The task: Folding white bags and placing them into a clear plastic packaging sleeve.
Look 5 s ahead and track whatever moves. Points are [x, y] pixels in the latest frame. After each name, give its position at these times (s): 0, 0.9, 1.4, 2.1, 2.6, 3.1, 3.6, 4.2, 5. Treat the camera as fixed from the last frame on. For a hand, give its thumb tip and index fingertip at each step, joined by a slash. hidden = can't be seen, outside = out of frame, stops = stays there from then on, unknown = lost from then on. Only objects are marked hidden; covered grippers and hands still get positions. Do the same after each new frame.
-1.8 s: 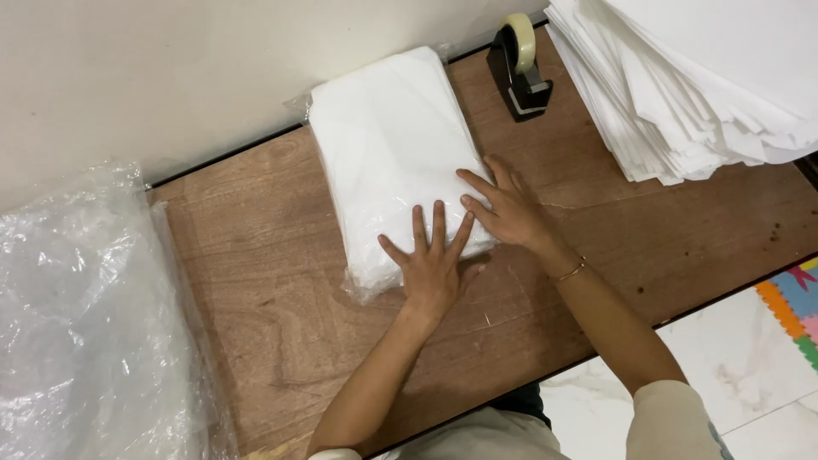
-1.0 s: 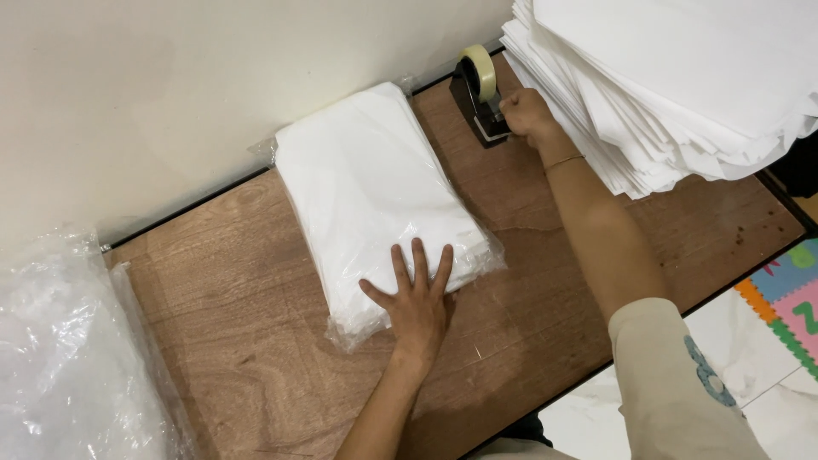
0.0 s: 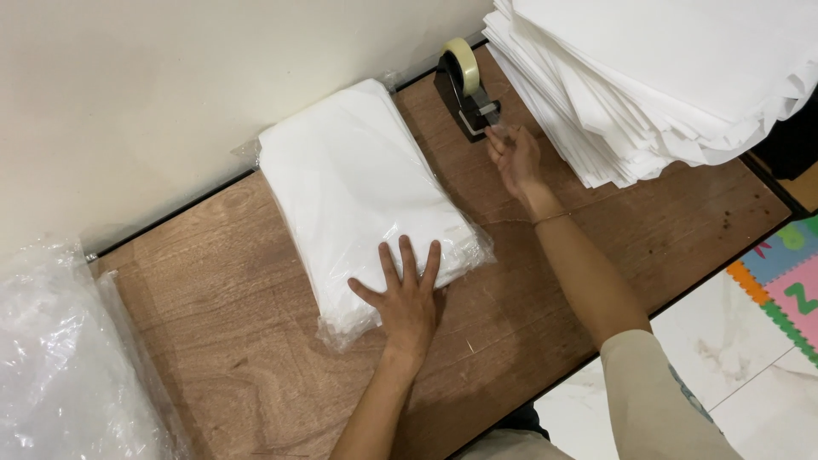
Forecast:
strip of clear tape: [493, 120] [493, 123] [488, 132] [485, 225] [474, 265] [476, 270] [470, 245] [483, 288] hidden
right hand: [510, 125]/[509, 133] [499, 135]/[507, 140] [484, 136]/[488, 137] [489, 227]/[492, 222] [474, 274]/[471, 264] [474, 288]/[465, 264] [475, 253]/[465, 229] [489, 285]/[476, 292] [457, 227]/[477, 241]

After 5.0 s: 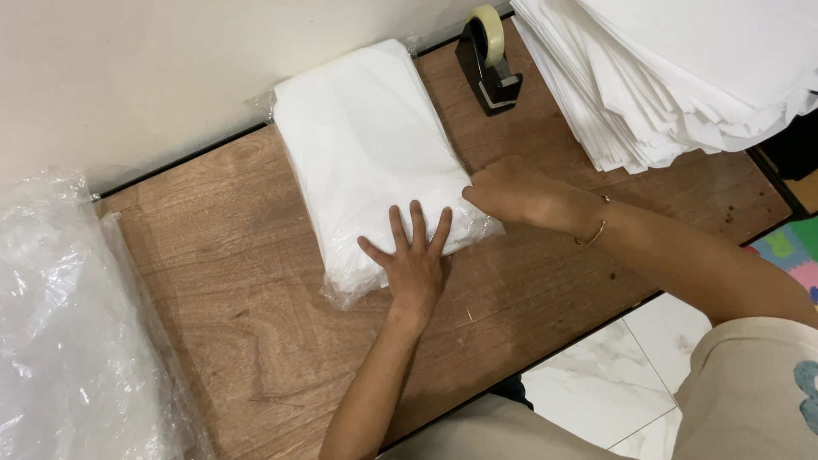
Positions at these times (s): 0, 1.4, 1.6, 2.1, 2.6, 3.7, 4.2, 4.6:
left hand: [449, 263]/[449, 212] [448, 263]/[449, 211] [447, 263]/[448, 211] [449, 261]/[446, 211] [450, 260]/[446, 210] [391, 272]/[370, 241] [363, 257]/[356, 261] [354, 252]/[353, 259]
right hand: [468, 193]/[486, 210] [470, 223]/[465, 206] [468, 216]/[458, 191] [455, 186]/[455, 190] [452, 180]/[466, 181] [419, 245]/[420, 192] [417, 244]/[420, 193] [371, 249]/[371, 236]

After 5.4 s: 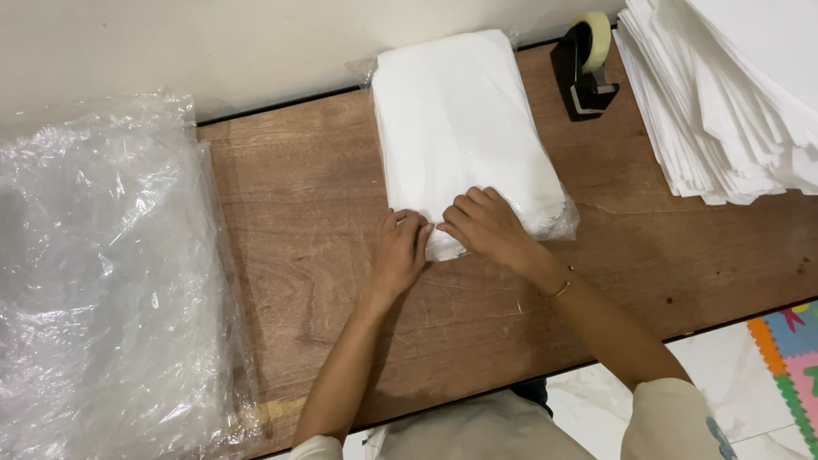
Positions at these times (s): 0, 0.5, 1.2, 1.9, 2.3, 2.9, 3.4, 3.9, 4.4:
strip of clear tape: hidden hidden hidden hidden [610, 69] [602, 91] [598, 102] [616, 79] [619, 96]
left hand: [430, 227]/[425, 228] [437, 220]/[425, 226] [433, 216]/[425, 227] [444, 216]/[438, 231] stops
right hand: [442, 225]/[450, 220] [441, 220]/[448, 219] [531, 137]/[534, 133] [595, 72]/[595, 81] [619, 69]/[612, 79] [615, 92]/[610, 108] [601, 111]/[596, 123] [624, 89]/[624, 92] [634, 108]/[637, 103]

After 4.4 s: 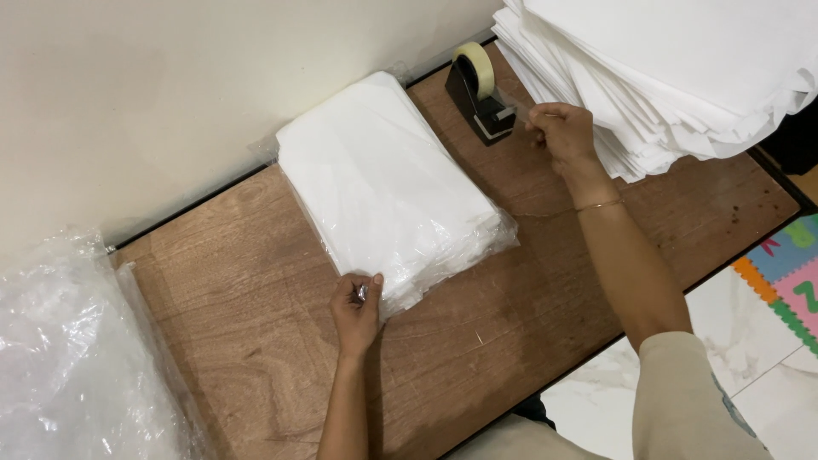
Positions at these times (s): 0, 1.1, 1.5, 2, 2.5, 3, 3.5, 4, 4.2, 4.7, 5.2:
strip of clear tape: [514, 107] [513, 116] [516, 128] [516, 138] [512, 149] [535, 161] [458, 219] [367, 287] [363, 291] [361, 293] [365, 286]
left hand: [379, 275]/[377, 285] [380, 275]/[377, 285] [380, 275]/[377, 285] [380, 274]/[377, 284] [380, 276]/[377, 285] [383, 275]/[378, 286] [383, 277]/[376, 285] [384, 280]/[380, 283] [385, 282]/[379, 283] [385, 282]/[378, 286] [375, 297]/[358, 291]
right hand: [530, 115]/[532, 109] [529, 121]/[533, 133] [530, 132]/[532, 143] [516, 151]/[525, 143] [511, 152]/[516, 152] [553, 169]/[555, 167] [447, 257]/[468, 269] [396, 268]/[412, 275] [393, 274]/[407, 278] [384, 269]/[393, 271] [388, 258]/[398, 264]

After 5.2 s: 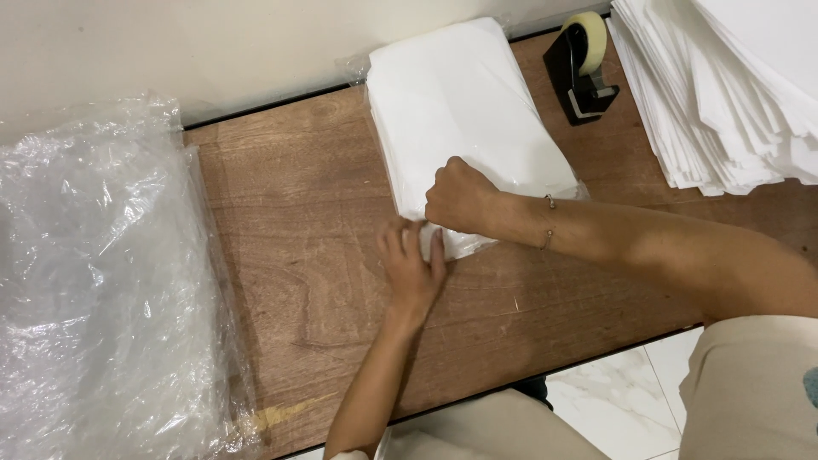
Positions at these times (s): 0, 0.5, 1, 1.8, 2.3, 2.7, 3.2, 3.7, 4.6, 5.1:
plastic-wrapped pack of white bags: [465, 135] [464, 135] [458, 136] [468, 138] [465, 141] [470, 143] [466, 148] [475, 142] [328, 226] outside
left hand: [436, 232]/[423, 221] [485, 283]/[479, 242] [485, 285]/[478, 244] [490, 242]/[463, 192] [478, 222]/[459, 187] [484, 212]/[451, 168] [484, 159]/[456, 126] [402, 151]/[372, 158] [288, 265]/[251, 210] outside
right hand: [455, 199]/[464, 207] [460, 199]/[466, 200] [451, 200]/[446, 195] [470, 227]/[463, 180] [516, 196]/[518, 153] [515, 186]/[519, 147] [474, 169]/[478, 132] [579, 133]/[579, 115] [428, 234]/[424, 178] outside

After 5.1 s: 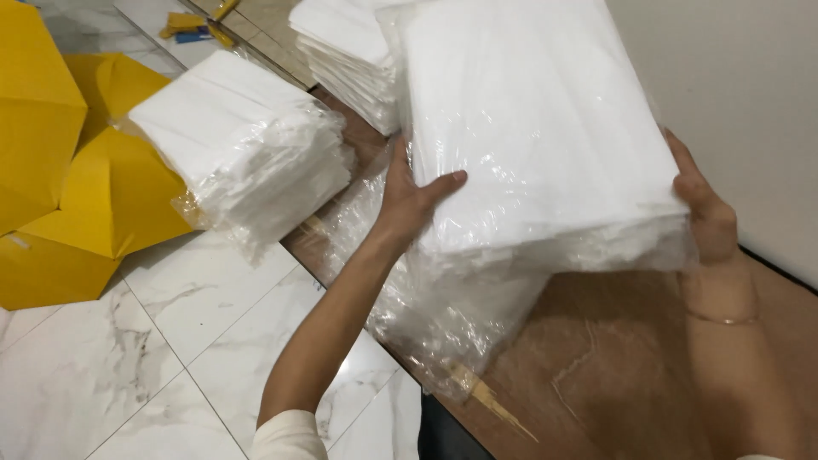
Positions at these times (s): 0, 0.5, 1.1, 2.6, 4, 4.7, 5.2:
plastic-wrapped pack of white bags: [537, 128] outside outside outside hidden hidden hidden
left hand: [465, 172]/[404, 127] outside outside/[311, 5] [456, 76]/[458, 16] outside outside outside/[783, 301]
right hand: [679, 177]/[652, 127] outside outside [561, 192]/[556, 163] outside unknown

